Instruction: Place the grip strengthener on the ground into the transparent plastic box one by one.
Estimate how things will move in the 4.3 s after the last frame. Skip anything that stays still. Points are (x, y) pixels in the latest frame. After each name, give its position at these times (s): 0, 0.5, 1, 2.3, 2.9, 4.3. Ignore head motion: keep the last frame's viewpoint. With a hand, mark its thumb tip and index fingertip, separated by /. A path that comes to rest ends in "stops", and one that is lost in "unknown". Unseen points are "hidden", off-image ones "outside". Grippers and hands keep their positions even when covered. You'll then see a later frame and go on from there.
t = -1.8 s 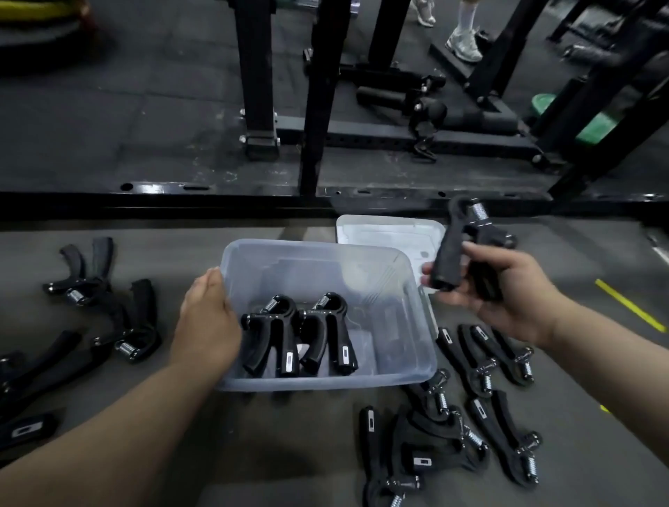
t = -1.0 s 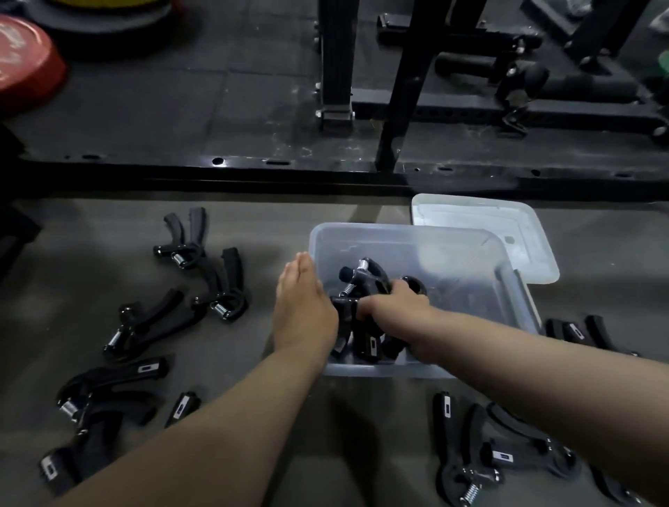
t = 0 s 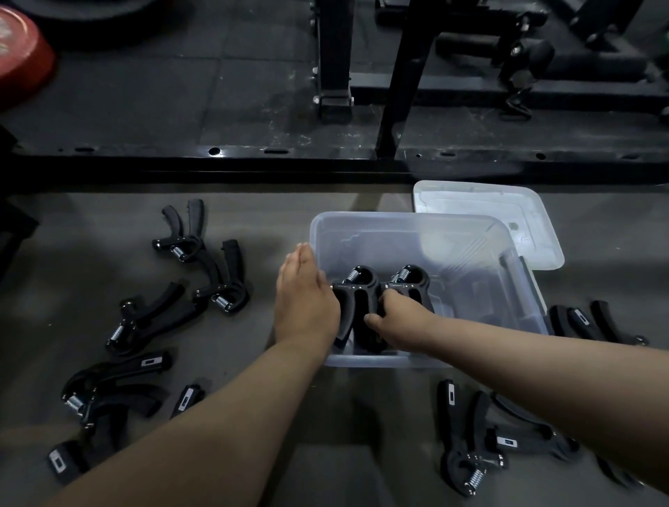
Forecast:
transparent plastic box: (424, 289) (425, 289) (423, 291) (428, 284) (438, 284) (438, 283)
black grip strengthener: (591, 339) (591, 339) (591, 339) (555, 338) (476, 289) (436, 282)
left hand: (315, 271)/(300, 241) (317, 263)/(303, 242) (316, 272)/(303, 240) (331, 272)/(322, 255) (334, 268)/(318, 240) (333, 270)/(319, 241)
right hand: (367, 313)/(381, 310) (360, 311)/(378, 304) (403, 309)/(398, 307) (537, 320)/(544, 297) (514, 293)/(497, 257) (474, 260)/(470, 279)

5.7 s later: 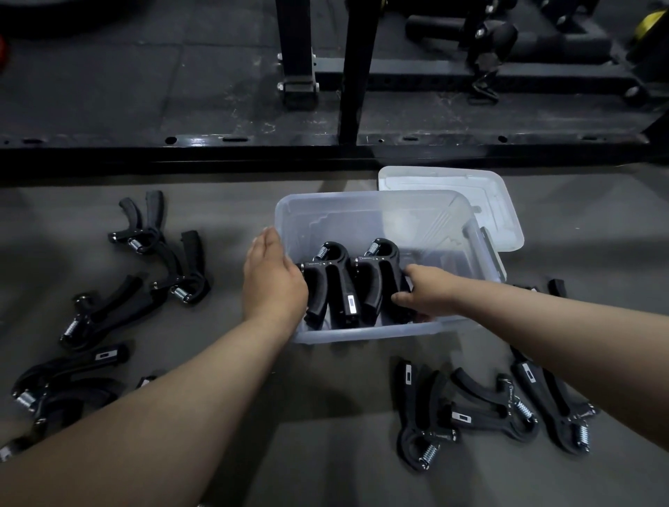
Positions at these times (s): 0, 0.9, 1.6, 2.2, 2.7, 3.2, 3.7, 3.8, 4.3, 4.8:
transparent plastic box: (387, 266) (312, 271) (259, 259) (258, 254) (245, 252) (253, 255) stops
black grip strengthener: (382, 277) (310, 275) stops
black grip strengthener: (140, 225) (140, 225) (140, 225) (140, 225) (140, 225) (140, 225) (134, 253) (133, 256) (71, 202) (102, 207)
left hand: (281, 255)/(267, 225) (199, 255)/(190, 231) (140, 234)/(149, 247) (122, 233)/(127, 246) (150, 250)/(148, 235) (152, 258)/(141, 222) (145, 263)/(125, 250) (145, 260)/(124, 247) (25, 174)/(68, 189) (90, 210)/(139, 214)
right hand: (394, 294)/(401, 288) (383, 257)/(385, 229) (331, 245)/(344, 218) (318, 251)/(336, 231) (311, 245)/(329, 214) (291, 255)/(327, 222) (283, 279)/(281, 238) (283, 280)/(281, 238) (334, 261)/(333, 230) (353, 273)/(348, 245)

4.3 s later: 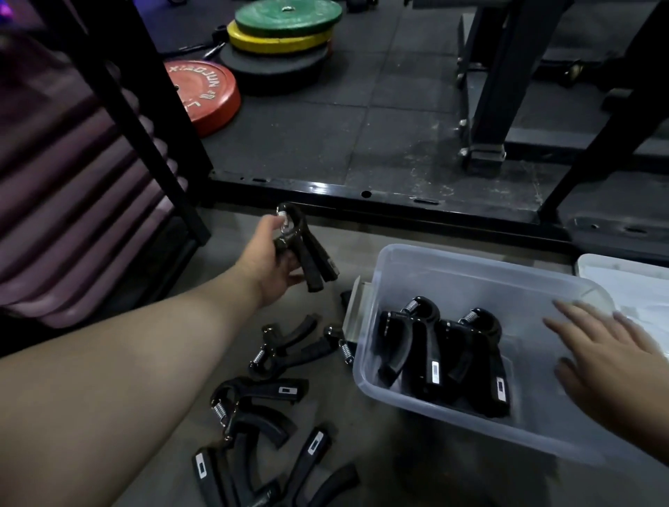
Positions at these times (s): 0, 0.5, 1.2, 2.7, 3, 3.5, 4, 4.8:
black grip strengthener: (303, 246) (361, 269) (424, 326) (421, 337) (419, 336) (435, 339) stops
black grip strengthener: (343, 329) (343, 329) (343, 329) (343, 329) (343, 329) (343, 329) (321, 346) (323, 297)
left hand: (289, 220)/(308, 236) (373, 278)/(398, 284) (412, 364)/(398, 314) (406, 360)/(410, 353) (409, 357)/(405, 358) (318, 321)/(325, 319) (352, 363)/(351, 331) (327, 274)/(327, 294)
right hand: (563, 372)/(557, 330) (584, 393)/(575, 353) (572, 386)/(565, 356) (561, 368)/(557, 339) (565, 378)/(565, 351) (586, 382)/(583, 349) (575, 379)/(573, 346) (603, 393)/(610, 352)

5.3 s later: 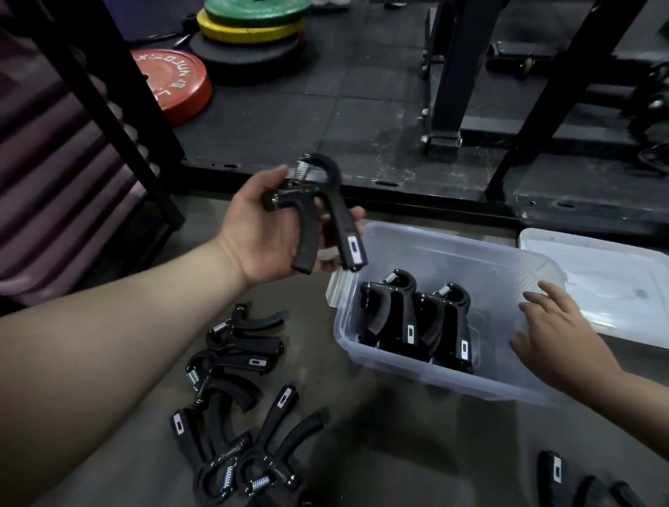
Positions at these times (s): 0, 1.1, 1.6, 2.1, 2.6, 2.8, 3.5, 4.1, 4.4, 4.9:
transparent plastic box: (452, 309) (452, 309) (452, 309) (460, 306) (406, 284) (376, 277) (360, 271) (358, 269) (355, 270) (362, 269)
black grip strengthener: (319, 209) (458, 319) (456, 318) (357, 276) stops
black grip strengthener: (243, 332) (243, 332) (243, 332) (243, 332) (243, 332) (243, 332) (242, 331) (245, 347) (263, 348) (322, 247)
left hand: (296, 176)/(342, 202) (453, 318)/(446, 315) (454, 320)/(440, 319) (382, 291)/(391, 273) (310, 269)/(318, 247) (282, 269)/(291, 248) (261, 335)/(264, 317) (282, 361)/(280, 335) (289, 357)/(289, 345) (287, 225)/(293, 227)
right hand: (524, 344)/(536, 316) (518, 340)/(527, 315) (511, 336)/(522, 310) (513, 326)/(522, 295) (465, 302)/(473, 277) (432, 286)/(449, 269) (413, 281)/(431, 264) stops

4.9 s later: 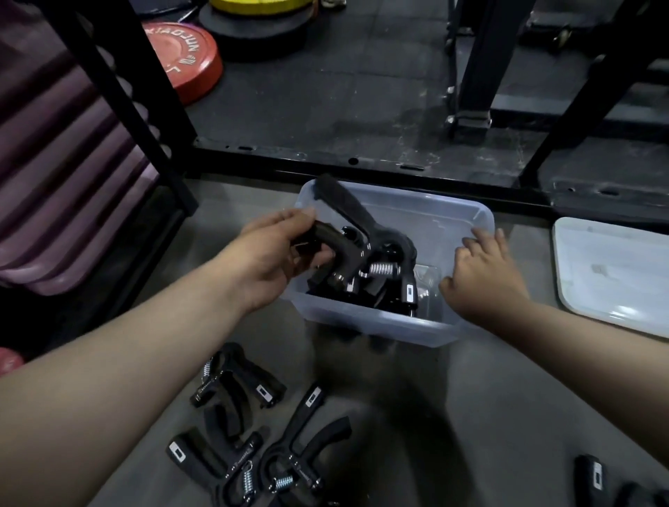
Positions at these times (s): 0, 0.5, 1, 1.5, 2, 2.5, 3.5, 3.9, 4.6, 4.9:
black grip strengthener: (355, 238) (351, 238) (364, 242) (345, 249) (337, 250) (336, 254) (334, 262) stops
black grip strengthener: (303, 444) (303, 444) (303, 444) (303, 444) (303, 444) (303, 444) (297, 452) (307, 441) (397, 274) (387, 272)
left hand: (316, 213)/(322, 215) (337, 252)/(339, 232) (339, 278)/(367, 249) (295, 246)/(306, 213) (294, 247)/(305, 212) (289, 250)/(306, 217) (288, 269)/(303, 222) (288, 275)/(304, 225) (287, 273)/(307, 232) (287, 272)/(308, 232)
right hand: (446, 277)/(465, 252) (449, 281)/(467, 259) (363, 238)/(345, 241) (349, 247)/(345, 254) (348, 251)/(355, 255) (337, 268)/(356, 264) (319, 455)/(300, 411) (320, 448)/(311, 403) (418, 255)/(417, 267) (399, 242)/(415, 245)

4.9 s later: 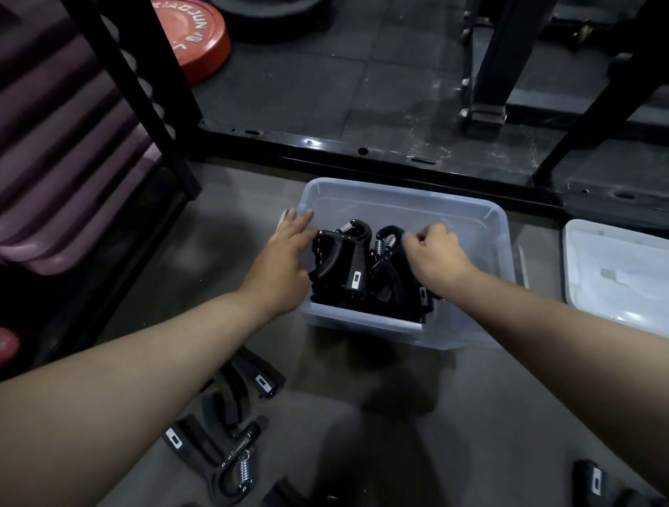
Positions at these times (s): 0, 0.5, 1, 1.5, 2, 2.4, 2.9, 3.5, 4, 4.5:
black grip strengthener: (395, 267) (414, 257) (400, 262) (397, 264) (393, 261) (400, 259) stops
left hand: (292, 262)/(316, 222) (293, 263)/(318, 222) (291, 261)/(313, 223) (291, 262)/(314, 222) (296, 262)/(320, 241) (299, 262)/(322, 241) (301, 259)/(324, 244) (398, 294)/(372, 275) (393, 290)/(377, 276) (362, 276)/(352, 274)
right hand: (409, 237)/(425, 240) (431, 255)/(426, 263) (406, 281)/(426, 269) (375, 302)/(423, 236) (357, 300)/(371, 264) (345, 289)/(347, 266) (399, 266)/(421, 243) (408, 279)/(413, 285) (402, 290)/(414, 281) (399, 257)/(427, 242)

